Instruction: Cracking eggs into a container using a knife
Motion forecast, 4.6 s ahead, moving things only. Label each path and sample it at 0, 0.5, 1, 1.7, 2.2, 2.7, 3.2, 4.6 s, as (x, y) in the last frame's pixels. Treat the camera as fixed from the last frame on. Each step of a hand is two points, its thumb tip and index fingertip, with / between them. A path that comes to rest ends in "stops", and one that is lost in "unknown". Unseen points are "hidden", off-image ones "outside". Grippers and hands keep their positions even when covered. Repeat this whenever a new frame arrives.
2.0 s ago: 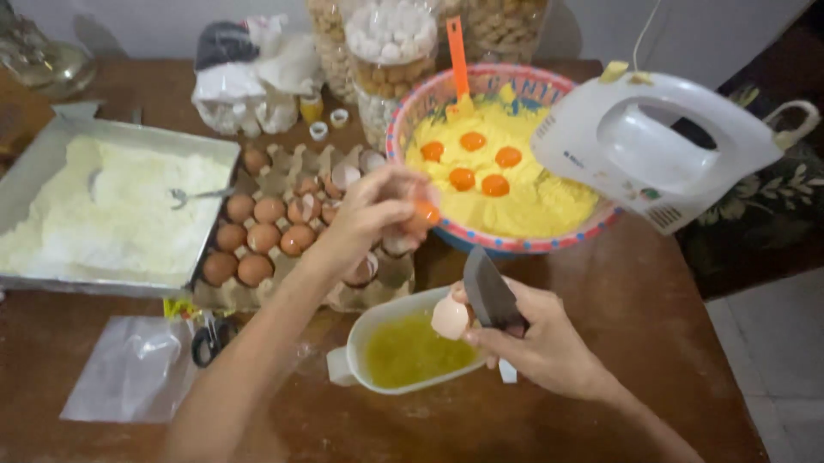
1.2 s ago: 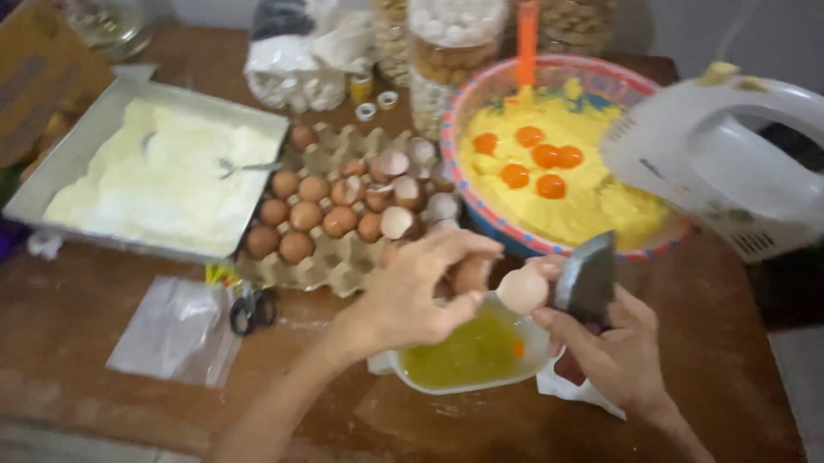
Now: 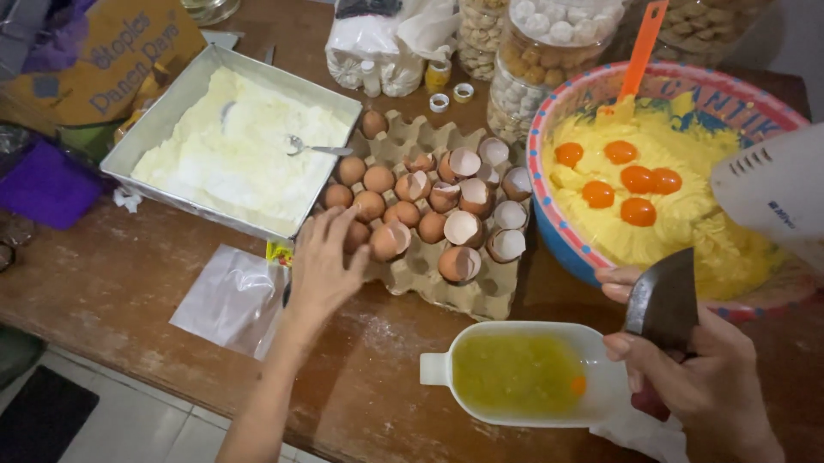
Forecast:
knife with red handle: (662, 319) (651, 317) (662, 326) (653, 331) (651, 329) (643, 327) (646, 319) (664, 361)
left hand: (366, 244)/(354, 208) (358, 244)/(353, 227) (356, 247)/(353, 224) (348, 237)/(355, 227) (359, 245)/(354, 220) (362, 230)/(358, 226) (384, 176)/(381, 178) (391, 187)/(385, 146)
right hand: (610, 340)/(612, 293) (604, 340)/(601, 293) (608, 338)/(607, 326) (603, 349)/(598, 308) (604, 347)/(594, 303) (602, 346)/(591, 302) (605, 340)/(596, 301) (631, 369)/(640, 348)

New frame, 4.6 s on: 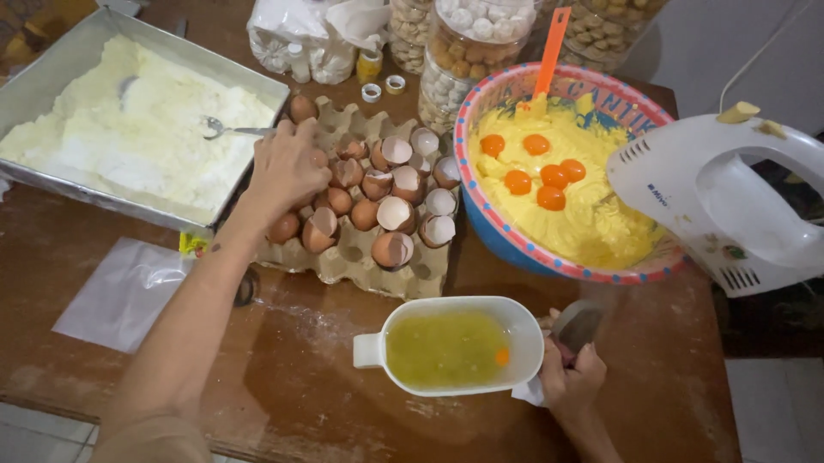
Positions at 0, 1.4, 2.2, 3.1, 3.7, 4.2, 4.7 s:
knife with red handle: (574, 329) (460, 277) (470, 291) (471, 277) (466, 291) (475, 311) (515, 280)
brown egg: (313, 161) (440, 259) (442, 271) (465, 304) (463, 306) (458, 310) (468, 310)
left hand: (321, 173)/(314, 130) (442, 288)/(451, 231) (446, 304)/(446, 239) (452, 323)/(470, 292) (456, 325)/(484, 282) (450, 324)/(486, 286) (449, 326)/(470, 289)
right hand: (548, 339)/(555, 320) (470, 328)/(478, 284) (475, 345)/(480, 303) (474, 323)/(479, 287) (467, 327)/(468, 292) (467, 331)/(466, 300) (498, 328)/(530, 341)

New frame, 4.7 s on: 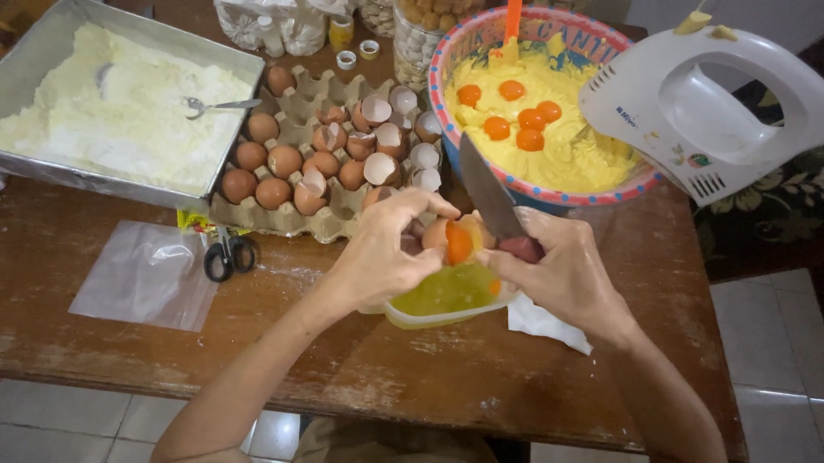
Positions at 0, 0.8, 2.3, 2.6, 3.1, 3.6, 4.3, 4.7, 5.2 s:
knife with red handle: (494, 206) (525, 202) (554, 219) (561, 216) (528, 210) (535, 214) (544, 224) (562, 213) (611, 172)
brown egg: (453, 238) (454, 229) (471, 230) (453, 233) (462, 239) (459, 236) (471, 234) (440, 231) (421, 238)
left hand: (437, 253)/(454, 218) (424, 241)/(438, 203) (464, 237)/(471, 196) (442, 250)/(450, 210) (452, 258)/(458, 217) (445, 256)/(445, 218) (475, 250)/(473, 207) (454, 247)/(452, 206) (440, 258)/(433, 221)
right hand: (483, 251)/(513, 260) (487, 248)/(485, 216) (513, 253)/(518, 218) (515, 254)/(520, 216) (483, 254)/(489, 213) (504, 252)/(510, 230) (504, 257)/(509, 220) (520, 253)/(526, 215) (564, 215)/(563, 179)

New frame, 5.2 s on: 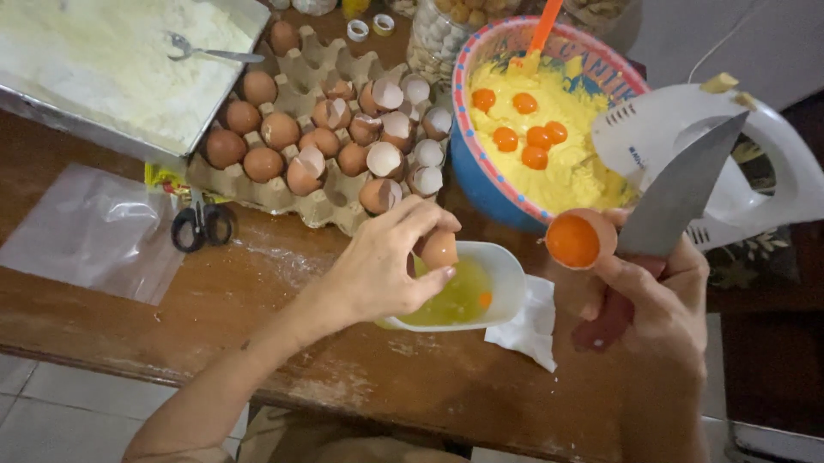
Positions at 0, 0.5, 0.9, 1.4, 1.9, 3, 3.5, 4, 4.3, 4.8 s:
knife with red handle: (657, 225) (672, 181) (595, 123) (542, 181) (527, 170) (581, 185) (570, 189) (569, 184) (561, 188) (557, 187)
brown egg: (438, 248) (437, 254) (443, 266) (467, 229) (420, 174) (302, 70) stops
left hand: (450, 271)/(450, 232) (450, 270)/(451, 226) (446, 277)/(453, 233) (447, 247)/(465, 170) (418, 197)/(425, 152) (299, 123)/(280, 118) (291, 147)/(274, 107) (295, 146)/(274, 111) (291, 147)/(280, 105) (269, 149)/(285, 100)
right hand: (603, 259)/(601, 220) (605, 209)/(614, 185) (587, 145)/(592, 123) (496, 241)/(500, 202) (492, 221)/(492, 186) (543, 218)/(547, 235) (535, 222)/(533, 206) (534, 219)/(540, 235) (529, 223)/(538, 240) (524, 223)/(518, 202)

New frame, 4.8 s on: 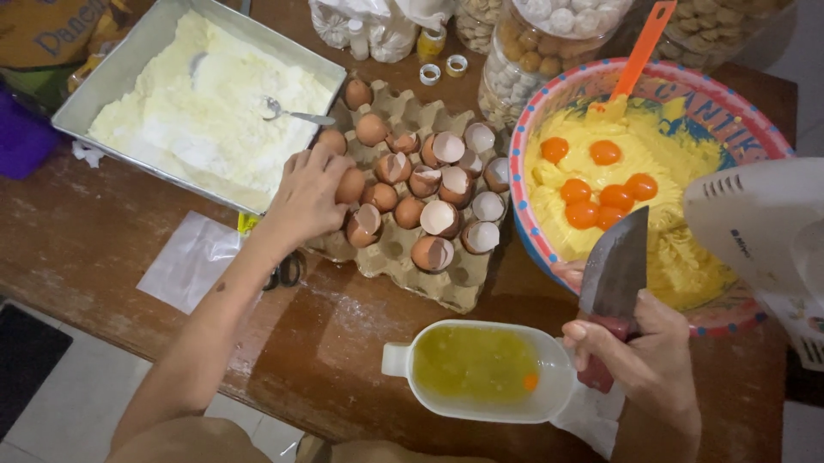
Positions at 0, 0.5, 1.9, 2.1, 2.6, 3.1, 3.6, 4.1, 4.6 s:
knife with red handle: (613, 288) (606, 290) (510, 306) (495, 319) (540, 412) (493, 364) (489, 333) (494, 337) (546, 329)
brown egg: (348, 184) (345, 186) (469, 282) (470, 316) (467, 367) (470, 389) (465, 371) (466, 354) (490, 379)
left hand: (332, 209)/(349, 165) (346, 205)/(346, 167) (480, 297)/(493, 228) (481, 321)/(492, 252) (476, 357)/(492, 293) (490, 374)/(504, 300) (485, 362)/(496, 289) (483, 348)/(494, 275) (485, 377)/(513, 308)
right hand: (568, 325)/(566, 296) (559, 323)/(563, 322) (507, 325)/(513, 310) (504, 345)/(510, 338) (533, 417)/(538, 376) (499, 398)/(508, 374) (513, 378)/(512, 356) (508, 372)/(505, 350) (511, 366)/(534, 350)

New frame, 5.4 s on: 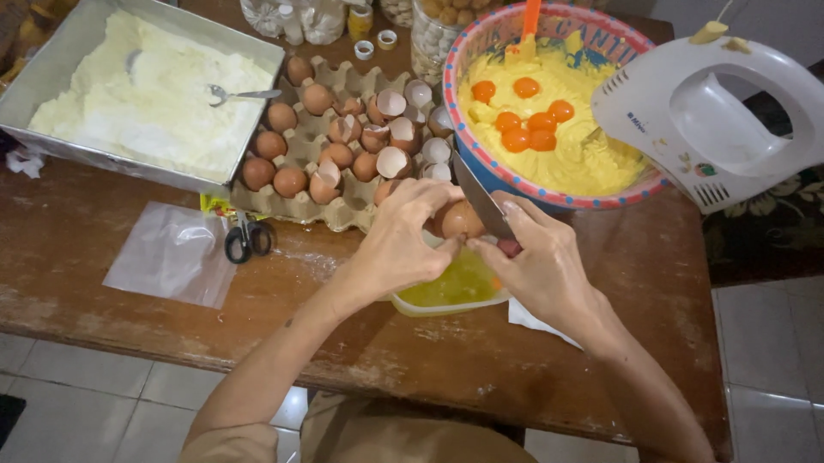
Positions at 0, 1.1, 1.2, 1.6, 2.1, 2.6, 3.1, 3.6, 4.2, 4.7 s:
knife with red handle: (484, 206) (504, 207) (505, 207) (519, 215) (535, 221) (547, 218) (539, 235) (533, 219) (525, 213) (520, 215)
brown egg: (461, 223) (459, 224) (460, 224) (461, 227) (458, 226) (448, 226) (445, 221) (441, 218) (453, 219) (463, 219)
left hand: (455, 239)/(467, 196) (457, 245)/(467, 202) (454, 244)/(466, 201) (456, 241)/(464, 199) (454, 242)/(465, 200) (448, 239)/(461, 198) (446, 239)/(460, 195) (442, 238)/(459, 193) (446, 235)/(473, 195) (457, 228)/(490, 198)
right hand: (475, 242)/(489, 211) (469, 248)/(512, 257) (468, 246)/(488, 249) (488, 262)/(491, 231) (491, 256)/(495, 216) (511, 248)/(512, 212) (511, 247)/(520, 218) (492, 259)/(497, 223) (480, 251)/(486, 215) (475, 250)/(480, 214)

